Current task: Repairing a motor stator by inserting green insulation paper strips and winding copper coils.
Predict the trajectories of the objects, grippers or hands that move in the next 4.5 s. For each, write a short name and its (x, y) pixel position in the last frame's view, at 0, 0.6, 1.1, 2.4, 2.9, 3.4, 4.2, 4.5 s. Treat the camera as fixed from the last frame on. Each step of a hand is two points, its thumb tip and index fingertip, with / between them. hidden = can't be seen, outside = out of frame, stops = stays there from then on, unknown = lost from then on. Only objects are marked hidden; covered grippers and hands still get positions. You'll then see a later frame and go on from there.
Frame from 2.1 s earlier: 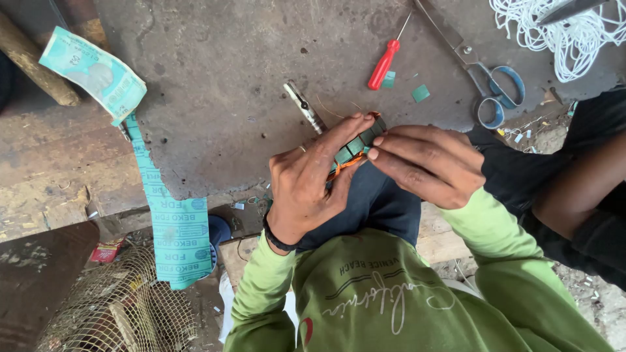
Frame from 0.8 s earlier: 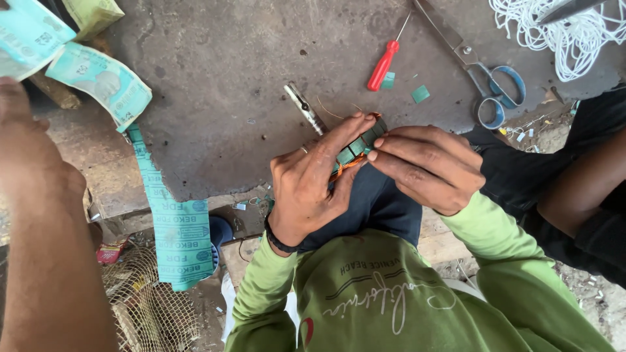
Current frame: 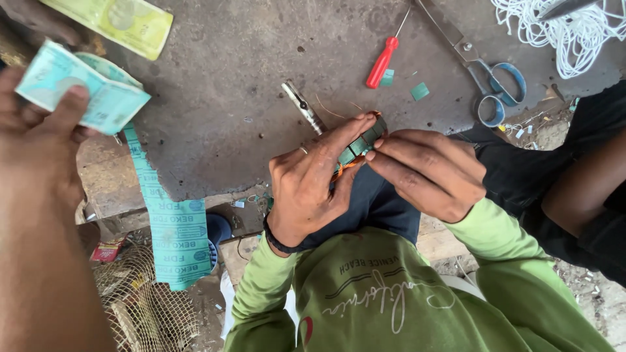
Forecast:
copper-wound stator with green insulation: (354, 147) (355, 148) (359, 148) (332, 167) (325, 174) (345, 155) (323, 137) (314, 132)
small green insulation paper piece: (365, 154) hidden hidden (344, 179) (338, 188) hidden hidden hidden
left hand: (361, 154)/(360, 117) (359, 157)/(366, 116) (359, 158)/(362, 118) (338, 171)/(313, 132) (333, 176)/(331, 155) (349, 162)/(350, 131) (333, 142)/(325, 108) (323, 118)/(302, 80)
right hand: (383, 164)/(375, 151) (389, 161)/(379, 150) (388, 162)/(379, 151) (359, 192)/(377, 155) (333, 203)/(344, 174) (385, 184)/(367, 157) (348, 150)/(364, 112) (329, 127)/(338, 97)

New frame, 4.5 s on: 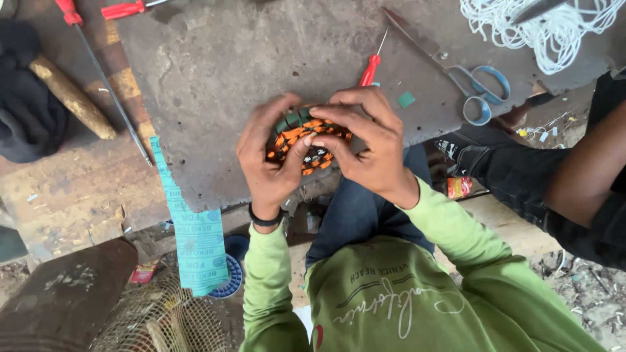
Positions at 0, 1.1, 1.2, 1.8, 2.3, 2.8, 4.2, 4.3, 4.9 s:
copper-wound stator with green insulation: (303, 142) (308, 143) (310, 145) (318, 171) (325, 182) (327, 178) (340, 138) (325, 133) (319, 133)
small green insulation paper piece: hidden (311, 145) (313, 147) (321, 190) (329, 205) (332, 198) (336, 191) (336, 190) hidden
small green insulation paper piece: (406, 100) (406, 100) (406, 100) (406, 100) (406, 100) (406, 100) (406, 100) (406, 100) (407, 117)
left hand: (311, 130)/(288, 99) (318, 147)/(302, 148) (320, 148)/(304, 149) (340, 205)/(314, 153) (344, 207)/(321, 172) (347, 210)/(322, 163) (333, 147)/(329, 119) (301, 135)/(306, 118) (272, 137)/(276, 106)
right hand: (317, 137)/(320, 110) (325, 160)/(322, 138) (331, 162)/(324, 140) (330, 178)/(343, 167) (339, 187)/(348, 188) (337, 191)/(339, 186) (364, 162)/(354, 154) (351, 197)/(344, 189) (401, 162)/(401, 123)

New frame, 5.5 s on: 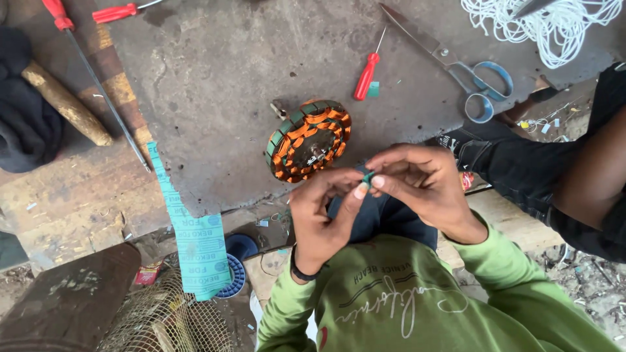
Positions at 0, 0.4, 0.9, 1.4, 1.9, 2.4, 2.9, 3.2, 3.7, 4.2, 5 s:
small green insulation paper piece: (368, 179) (368, 184) (371, 184) (365, 179) (349, 167) (345, 164) (345, 164) (349, 167) (348, 171) (374, 181) (369, 191)
large blue-handled scissors: (451, 65) (451, 65) (451, 65) (454, 86) (400, 205) (380, 218) (379, 215) (408, 192) (454, 80) stops
left hand: (361, 187)/(356, 173) (357, 188)/(358, 182) (363, 187)/(363, 183) (363, 190)/(357, 180) (348, 171)/(343, 155) (346, 170)/(339, 154) (343, 168)/(337, 156) (343, 169)/(343, 154) (337, 173)/(351, 162) (362, 183)/(364, 177) (362, 192)/(362, 192)
right hand: (379, 180)/(372, 166) (385, 177)/(371, 169) (387, 173)/(377, 168) (467, 128)/(481, 112) (391, 247)/(394, 231) (378, 256)/(386, 247) (378, 251)/(387, 249) (398, 223)/(401, 218) (446, 119)/(453, 102) (380, 182)/(375, 167) (377, 191)/(371, 182)

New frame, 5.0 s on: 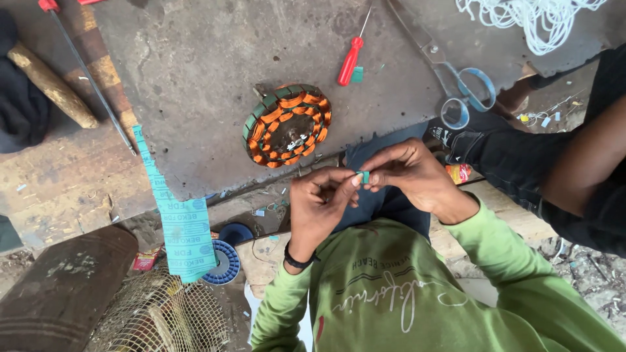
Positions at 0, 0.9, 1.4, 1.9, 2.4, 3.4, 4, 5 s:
copper-wound stator with green insulation: (287, 126) (287, 126) (287, 126) (287, 126) (310, 143) (322, 149) (318, 149) (314, 141)
small green insulation paper piece: (363, 177) (365, 192) (358, 177) (348, 157) (337, 132) (346, 166) (346, 165) (333, 162)
left hand: (357, 179)/(357, 179) (362, 191)/(361, 190) (359, 198)/(357, 196) (345, 174)/(334, 164) (325, 144)/(311, 111) (339, 158)/(329, 135) (338, 159)/(328, 138) (329, 157)/(328, 128)
right hand: (372, 179)/(366, 170) (373, 193)/(372, 189) (365, 210)/(363, 192) (376, 146)/(368, 136) (358, 116)/(343, 118) (353, 166)/(352, 162) (348, 166)/(351, 156) (362, 185)/(340, 158)

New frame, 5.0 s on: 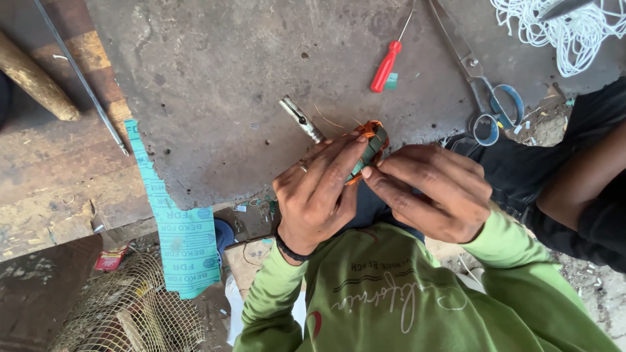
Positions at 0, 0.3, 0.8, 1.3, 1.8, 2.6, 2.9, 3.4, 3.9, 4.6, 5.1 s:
copper-wound stator with green insulation: (360, 156) (360, 154) (367, 152) (367, 153) (360, 162) (359, 163) (357, 167) (359, 168) (357, 171) stops
small green insulation paper piece: (360, 172) (364, 169) (370, 163) (369, 169) (367, 175) (366, 186) (367, 186) (369, 191) (370, 191) (372, 192) hidden
left hand: (351, 164)/(361, 136) (346, 164)/(362, 133) (357, 158)/(367, 130) (350, 162)/(369, 131) (350, 168)/(362, 141) (355, 171)/(368, 154) (353, 174)/(364, 156) (361, 179)/(366, 164) (359, 185)/(367, 168) (368, 186)/(352, 176) (361, 180)/(354, 180)
right hand: (388, 198)/(371, 171) (387, 188)/(372, 168) (391, 164)/(384, 161) (386, 186)/(381, 166) (389, 181)/(391, 145) (382, 176)/(379, 170) (386, 175)/(380, 163) (376, 182)/(378, 173) (375, 181)/(377, 180) (371, 198)/(376, 175) (371, 174)/(371, 173)

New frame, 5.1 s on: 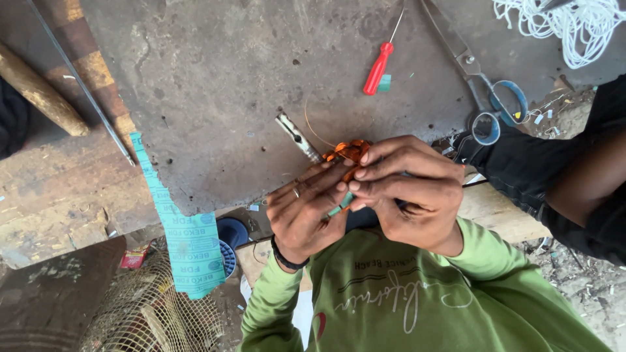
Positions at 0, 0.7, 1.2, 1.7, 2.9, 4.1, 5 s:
copper-wound stator with green insulation: (342, 179) (316, 159) (309, 152) (307, 151) (347, 182) (334, 182) (338, 169)
small red screwdriver: (381, 61) (381, 61) (381, 61) (381, 61) (391, 72) (392, 68) (397, 208)
left hand: (351, 187)/(342, 187) (338, 155)/(310, 135) (330, 139)/(301, 119) (325, 139)/(296, 119) (348, 194)/(321, 214) (338, 179)/(311, 185) (341, 171)/(328, 162)
right hand: (360, 180)/(357, 180) (336, 155)/(330, 150) (330, 136)/(319, 128) (348, 139)/(320, 131) (379, 89)/(384, 63) (393, 73)/(394, 53) (396, 213)/(378, 199)

